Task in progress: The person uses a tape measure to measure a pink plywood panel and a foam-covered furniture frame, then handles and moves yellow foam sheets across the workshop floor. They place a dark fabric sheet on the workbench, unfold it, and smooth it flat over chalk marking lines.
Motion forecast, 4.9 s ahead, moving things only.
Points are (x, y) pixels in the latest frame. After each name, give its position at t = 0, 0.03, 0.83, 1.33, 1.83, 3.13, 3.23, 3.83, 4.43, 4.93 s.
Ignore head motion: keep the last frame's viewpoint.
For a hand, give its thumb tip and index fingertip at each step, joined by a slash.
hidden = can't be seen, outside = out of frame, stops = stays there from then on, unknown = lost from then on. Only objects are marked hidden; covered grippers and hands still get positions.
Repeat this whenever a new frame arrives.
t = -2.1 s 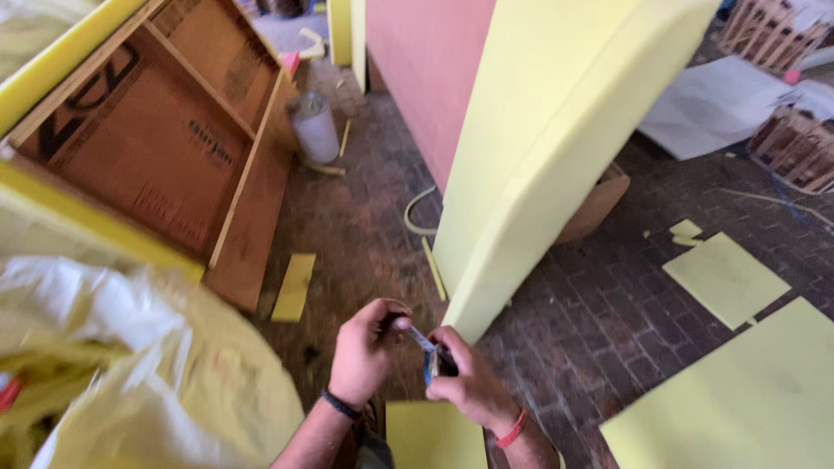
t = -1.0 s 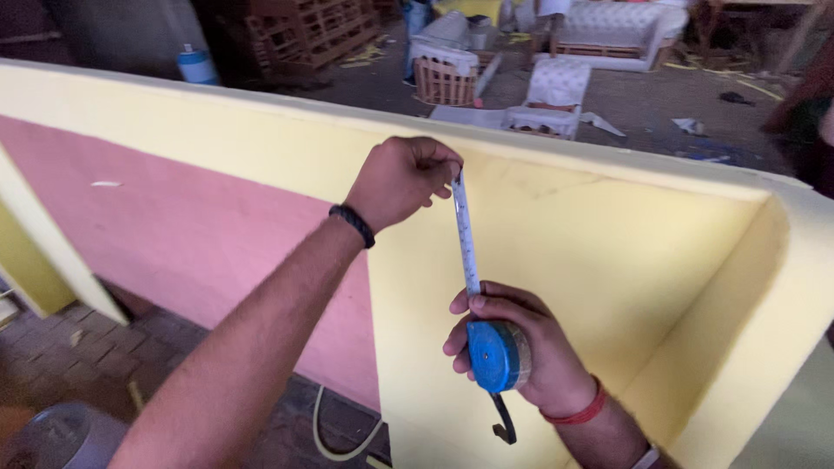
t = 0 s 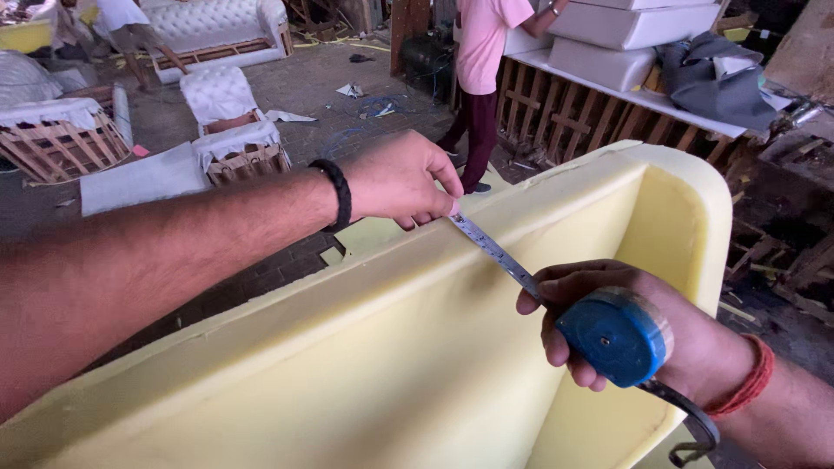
blue tape measure: (612, 337) (607, 332) (683, 317) (694, 354) outside (814, 324) (812, 324) (796, 328) outside (818, 413)
left hand: (450, 208)/(450, 202) (453, 211)/(452, 203) (549, 212)/(541, 197) (593, 285)/(580, 279) (685, 465)/(675, 452) (734, 350)/(713, 343) (728, 351)/(708, 344) (722, 354)/(699, 347) (763, 357)/(751, 342) (717, 426)/(706, 419)
right hand: (556, 279)/(527, 306) (557, 278)/(527, 305) (635, 267)/(590, 284) (639, 310)/(622, 330) (807, 465)/(787, 447) (779, 320)/(760, 314) (778, 321)/(759, 313) (759, 325)/(742, 318) (797, 342)/(779, 337) (797, 415)/(775, 412)

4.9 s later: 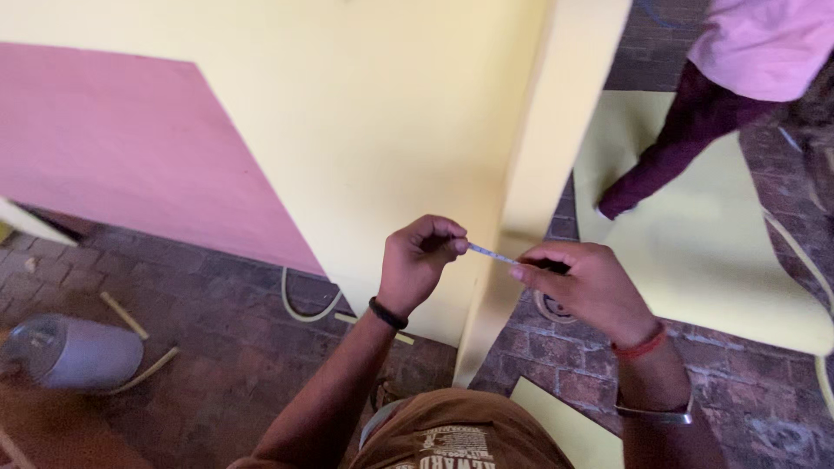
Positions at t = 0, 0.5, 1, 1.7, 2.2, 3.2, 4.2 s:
blue tape measure: (555, 305) (512, 296) (338, 259) (315, 211) (259, 167) (231, 151) (240, 152)
left hand: (465, 243)/(462, 233) (265, 210)/(253, 199) (316, 207)/(334, 196) (311, 208)/(319, 208) (267, 168)/(263, 163) (228, 144)/(227, 140) (233, 144)/(232, 140)
right hand: (516, 271)/(515, 268) (475, 270)/(485, 277) (347, 230)/(339, 246) (336, 210)/(331, 207) (374, 192)/(365, 193) (387, 179)/(381, 181) (394, 180)/(388, 185)

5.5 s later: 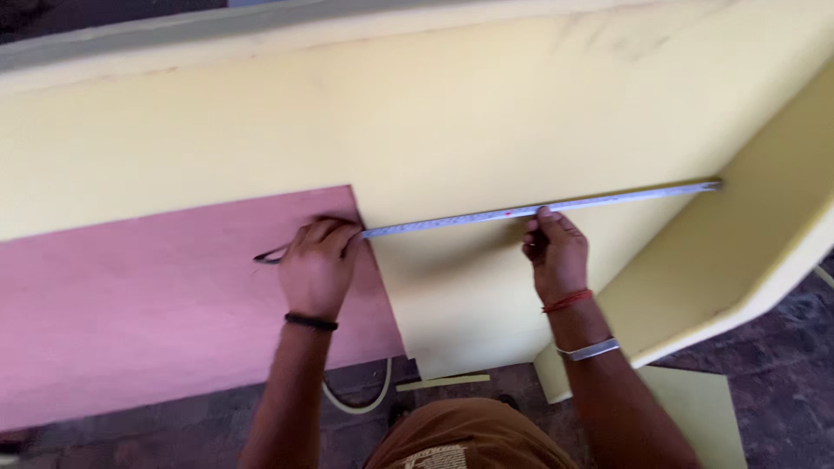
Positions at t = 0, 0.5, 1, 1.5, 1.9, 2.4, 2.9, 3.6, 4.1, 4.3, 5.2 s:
blue tape measure: (347, 242) (340, 250) (343, 249) (341, 255) (303, 311) (208, 394) (107, 365) outside outside outside outside
left hand: (356, 233)/(352, 228) (351, 243)/(348, 236) (353, 239)/(350, 232) (350, 246)/(348, 241) (303, 309)/(306, 307) (33, 449)/(53, 442) outside outside outside outside outside
right hand: (547, 210)/(540, 216) (540, 217)/(535, 227) (541, 214)/(536, 219) (533, 210)/(529, 217) (310, 303)/(306, 292) (183, 390)/(183, 403) (97, 354)/(107, 360) outside outside outside outside

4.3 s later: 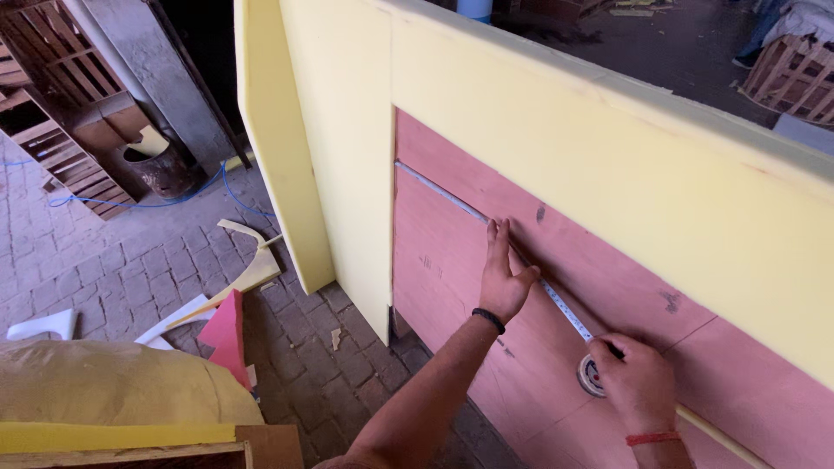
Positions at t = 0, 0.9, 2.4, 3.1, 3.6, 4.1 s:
blue tape measure: (596, 374) (618, 356) (618, 354) outside outside outside
left hand: (533, 270)/(502, 218) (536, 233)/(499, 191) (555, 249)/(502, 203) (524, 255)/(475, 213) (521, 249)/(475, 205) (535, 248)/(483, 205)
right hand: (596, 343)/(599, 342) (615, 322)/(612, 326) (619, 319)/(620, 320) outside outside unknown

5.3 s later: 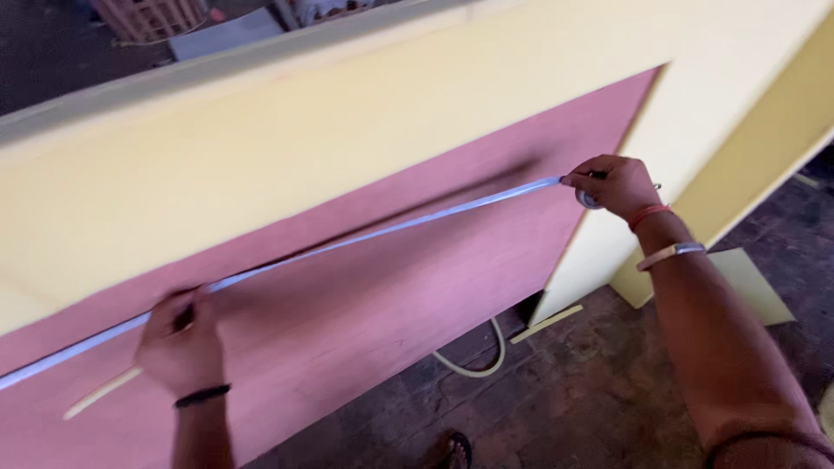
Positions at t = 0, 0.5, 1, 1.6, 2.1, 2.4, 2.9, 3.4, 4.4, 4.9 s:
blue tape measure: (589, 193) (679, 111) (679, 111) (530, 254) (317, 362) (211, 464) outside outside outside outside
left hand: (202, 295)/(195, 296) (188, 278)/(187, 279) (188, 289)/(181, 293) (197, 307)/(186, 309) (205, 402)/(200, 396) outside outside outside outside outside
right hand: (564, 182)/(572, 180) (643, 111)/(653, 116) (647, 110)/(655, 118) (503, 255)/(498, 251) (283, 368)/(281, 365) outside outside outside outside outside

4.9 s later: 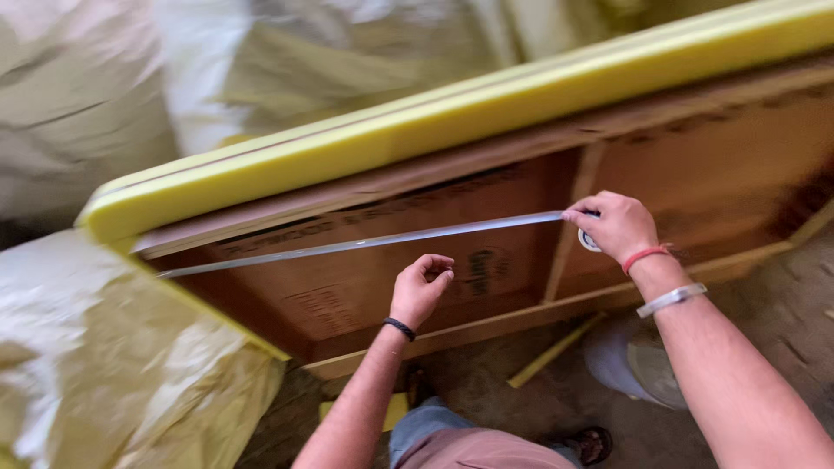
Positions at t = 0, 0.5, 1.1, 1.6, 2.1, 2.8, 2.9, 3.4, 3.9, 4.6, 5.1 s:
blue tape measure: (590, 236) outside outside outside outside outside outside outside outside outside outside
left hand: (450, 274)/(449, 264) (767, 347)/(763, 336) outside outside outside outside outside outside outside outside outside
right hand: (564, 214)/(570, 212) outside outside outside outside outside outside outside/(831, 182) (825, 267)/(822, 281) outside outside

